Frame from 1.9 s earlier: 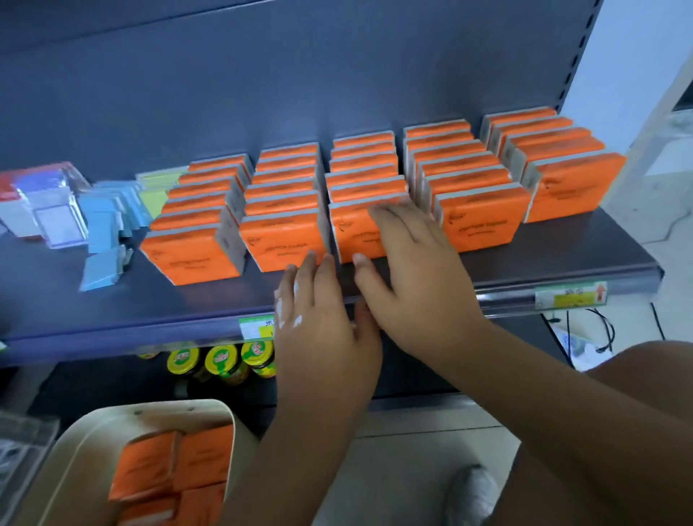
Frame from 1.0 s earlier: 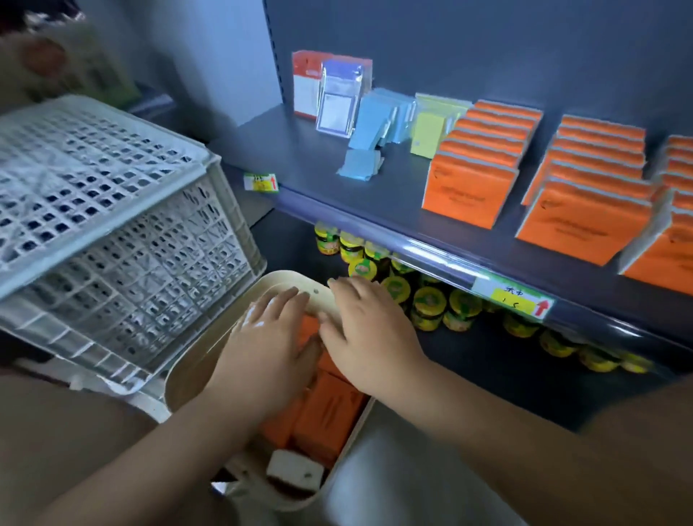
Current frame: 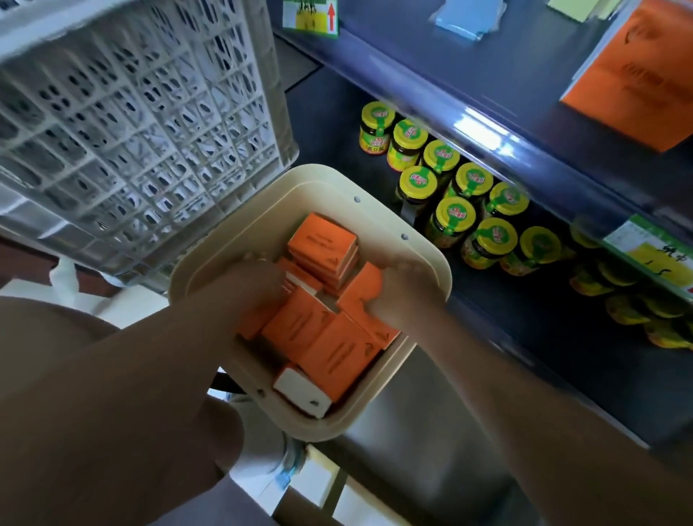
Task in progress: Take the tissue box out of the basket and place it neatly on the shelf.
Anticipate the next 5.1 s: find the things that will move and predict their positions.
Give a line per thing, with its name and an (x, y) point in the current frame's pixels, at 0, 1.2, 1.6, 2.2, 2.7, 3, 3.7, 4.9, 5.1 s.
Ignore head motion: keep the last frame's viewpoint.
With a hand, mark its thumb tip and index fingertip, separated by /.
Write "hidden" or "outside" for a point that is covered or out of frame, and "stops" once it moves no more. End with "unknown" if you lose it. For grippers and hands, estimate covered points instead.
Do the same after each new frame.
orange tissue pack: (365, 298) (368, 218) (572, 175) outside outside outside outside outside outside
orange tissue pack: (260, 316) (290, 247) (442, 175) outside outside outside outside outside outside
left hand: (282, 292)/(273, 287) (292, 248)/(272, 231) (496, 181)/(485, 167) outside outside outside outside outside outside
right hand: (364, 300)/(380, 289) (410, 215)/(420, 209) outside/(670, 189) outside unknown

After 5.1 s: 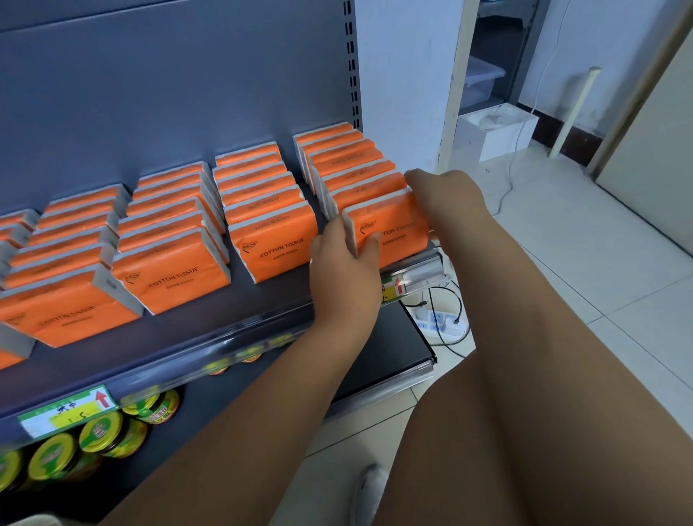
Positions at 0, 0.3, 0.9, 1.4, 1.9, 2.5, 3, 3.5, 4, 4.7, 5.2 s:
orange tissue pack: (387, 228) (384, 226) (371, 224) (388, 219) stops
orange tissue pack: outside outside outside outside outside outside outside outside outside outside (103, 342)
left hand: (374, 227)/(367, 228) (356, 237)/(346, 229) (343, 238)/(346, 232) (245, 291)/(220, 253) outside outside outside outside outside outside outside
right hand: (414, 175)/(421, 194) (418, 185)/(423, 191) (401, 186)/(409, 186) (262, 235)/(275, 201) outside outside outside outside outside outside (79, 333)/(71, 309)

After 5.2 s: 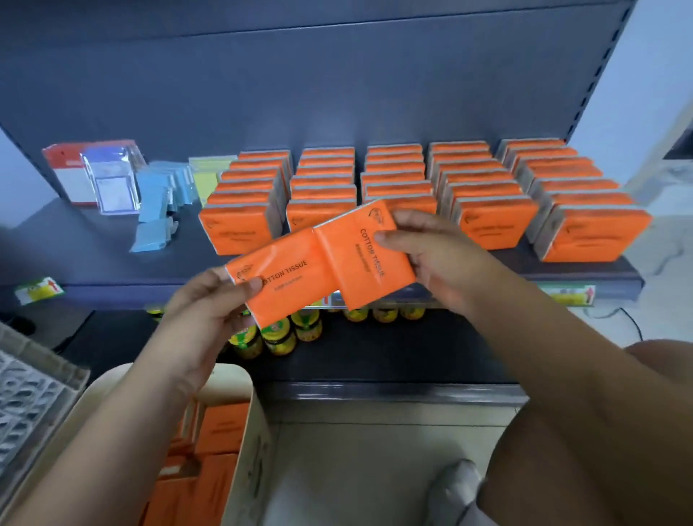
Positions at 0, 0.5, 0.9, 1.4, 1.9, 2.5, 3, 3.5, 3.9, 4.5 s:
orange tissue pack: (365, 254) (482, 206) (503, 224) (480, 239) (471, 239) (507, 238) stops
orange tissue pack: (284, 277) (369, 241) (390, 238) (385, 237) (389, 241) (389, 231) (388, 239) (375, 235) (410, 234) (410, 234)
left hand: (256, 284)/(255, 278) (353, 246)/(353, 242) (387, 239)/(376, 233) (384, 241)/(371, 230) (386, 243)/(381, 223) (380, 228)/(378, 216) (381, 240)/(376, 210) (364, 238)/(351, 211) (260, 293)/(224, 269) (94, 473)/(81, 452)
right hand: (377, 239)/(369, 221) (505, 195)/(502, 168) (529, 220)/(518, 191) (497, 232)/(482, 207) (503, 236)/(473, 200) (436, 225)/(448, 212) (436, 230)/(439, 216) (382, 234)/(388, 219) (286, 277)/(294, 255) (138, 436)/(163, 413)

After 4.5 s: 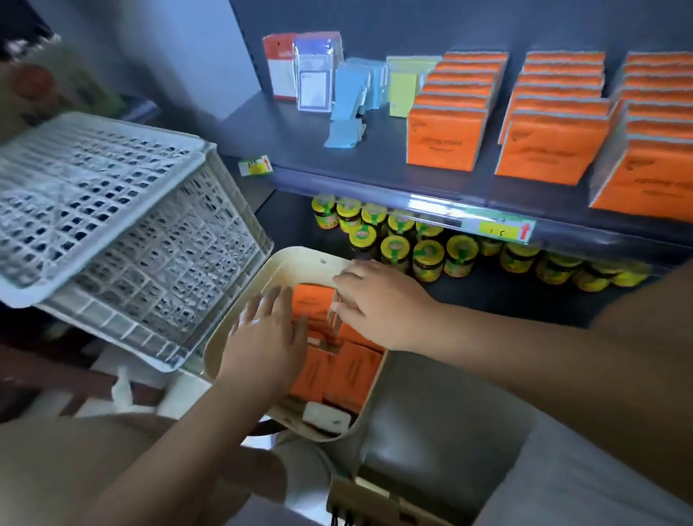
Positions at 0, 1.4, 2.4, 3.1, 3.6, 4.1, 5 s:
orange tissue pack: (361, 337) (361, 340) (348, 282) (482, 213) (525, 209) (556, 145) (526, 168)
orange tissue pack: (313, 302) (323, 302) (305, 290) (387, 249) (439, 235) (457, 172) (437, 145)
left hand: (301, 318)/(287, 300) (306, 302)/(308, 309) (308, 279)/(306, 260) (387, 241)/(414, 219) (444, 230)/(488, 203) (461, 173)/(486, 130) (437, 138)/(460, 109)
right hand: (335, 302)/(347, 292) (346, 327)/(354, 321) (368, 279)/(362, 270) (512, 231)/(526, 182) (569, 202)/(582, 172) (591, 153)/(607, 103) (568, 158)/(575, 120)

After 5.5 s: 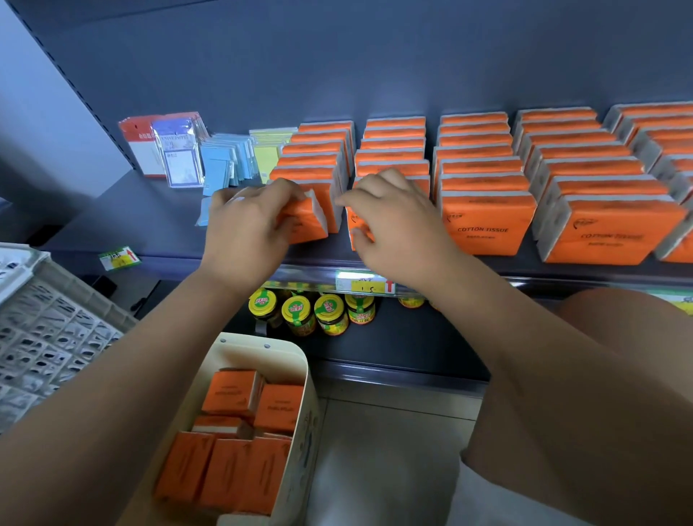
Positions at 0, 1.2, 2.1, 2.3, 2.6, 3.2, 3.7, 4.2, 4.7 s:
orange tissue pack: (225, 473) (225, 473) (225, 473) (225, 473) (225, 473) (222, 478) (219, 478) (217, 392) (264, 290)
orange tissue pack: (185, 465) (185, 465) (185, 465) (185, 465) (190, 467) (204, 460) (196, 471) (175, 414) (216, 350)
left hand: (285, 221)/(296, 198) (270, 217)/(247, 195) (155, 435)/(132, 414) (156, 459)/(146, 461) (168, 459)/(167, 462) (187, 455)/(183, 449) (186, 451)/(179, 455) (153, 414)/(143, 408) (179, 379)/(182, 337)
right hand: (363, 231)/(344, 200) (307, 232)/(311, 188) (168, 417)/(183, 382) (187, 430)/(208, 403) (222, 442)/(243, 408) (226, 468)/(228, 443) (228, 466)/(216, 442) (220, 392)/(211, 375) (282, 289)/(279, 270)

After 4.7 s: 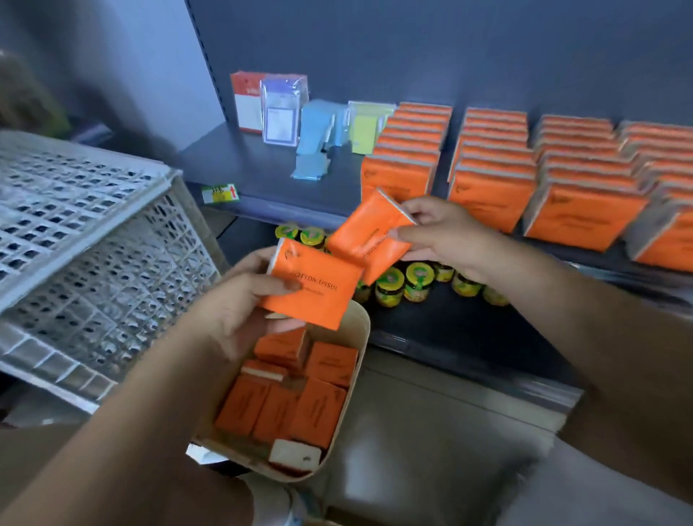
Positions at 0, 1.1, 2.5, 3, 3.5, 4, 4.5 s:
orange tissue pack: (372, 235) outside outside outside stops
orange tissue pack: (313, 283) outside outside outside outside outside outside
left hand: (300, 292)/(302, 259) outside outside outside outside (680, 247)/(680, 216) outside/(669, 203)
right hand: (391, 237)/(389, 220) outside outside outside outside outside outside

